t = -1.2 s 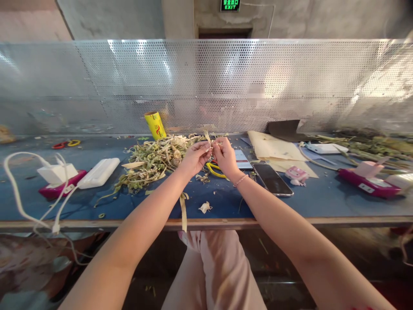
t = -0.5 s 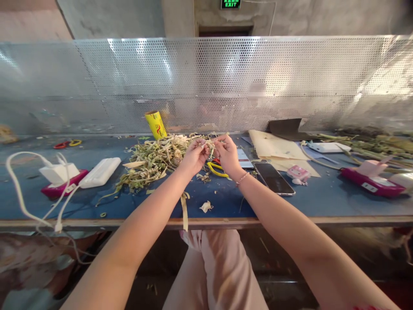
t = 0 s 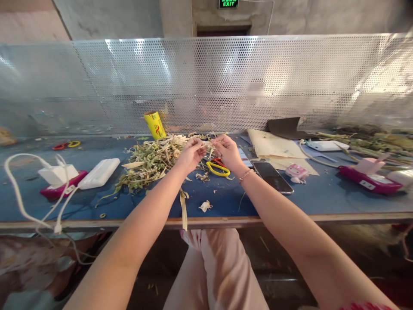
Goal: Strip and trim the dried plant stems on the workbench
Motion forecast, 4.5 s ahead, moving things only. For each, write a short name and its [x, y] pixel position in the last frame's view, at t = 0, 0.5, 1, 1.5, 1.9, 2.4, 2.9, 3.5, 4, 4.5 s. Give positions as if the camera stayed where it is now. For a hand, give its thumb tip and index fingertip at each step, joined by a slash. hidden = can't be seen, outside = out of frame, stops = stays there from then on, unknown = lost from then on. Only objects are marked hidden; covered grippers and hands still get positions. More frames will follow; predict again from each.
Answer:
left hand: [203, 143]/[199, 144] [205, 140]/[200, 144] [203, 141]/[198, 145] [196, 139]/[193, 144] [201, 141]/[196, 145] [194, 138]/[191, 144] [197, 139]/[195, 144] [202, 140]/[197, 144] [208, 144]/[206, 147] [208, 146]/[206, 149]
right hand: [212, 142]/[215, 145] [208, 146]/[209, 149] [210, 143]/[213, 147] [205, 147]/[210, 150] [213, 142]/[217, 145] [204, 148]/[210, 151] [210, 142]/[213, 146] stops

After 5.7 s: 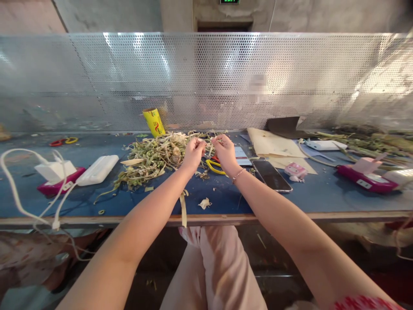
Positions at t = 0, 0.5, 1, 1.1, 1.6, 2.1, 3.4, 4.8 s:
left hand: [206, 140]/[202, 146] [203, 139]/[198, 145] [201, 140]/[197, 145] [202, 140]/[198, 145] [209, 146]/[211, 141] [203, 140]/[205, 142] stops

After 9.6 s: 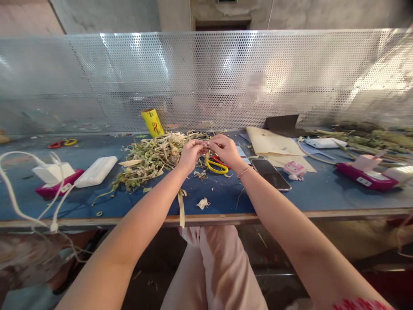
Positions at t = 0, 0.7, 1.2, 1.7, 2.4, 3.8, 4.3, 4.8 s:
right hand: [208, 144]/[204, 146] [208, 141]/[210, 142] [208, 143]/[208, 144] [208, 141]/[208, 142] [212, 137]/[208, 136] [209, 141]/[210, 141] [209, 143]/[207, 144] [210, 139]/[212, 137]

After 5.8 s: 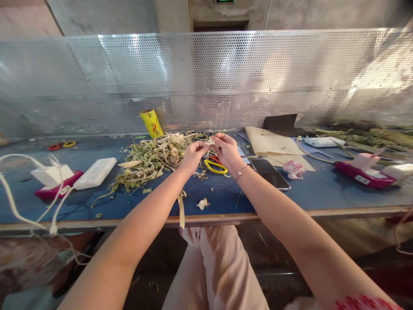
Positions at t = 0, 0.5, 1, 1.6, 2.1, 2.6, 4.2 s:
right hand: [212, 138]/[216, 137] [212, 137]/[216, 138] [211, 137]/[214, 137] [211, 138]/[215, 138] [210, 137]/[213, 139] [211, 139]/[211, 139] [207, 143]/[208, 143]

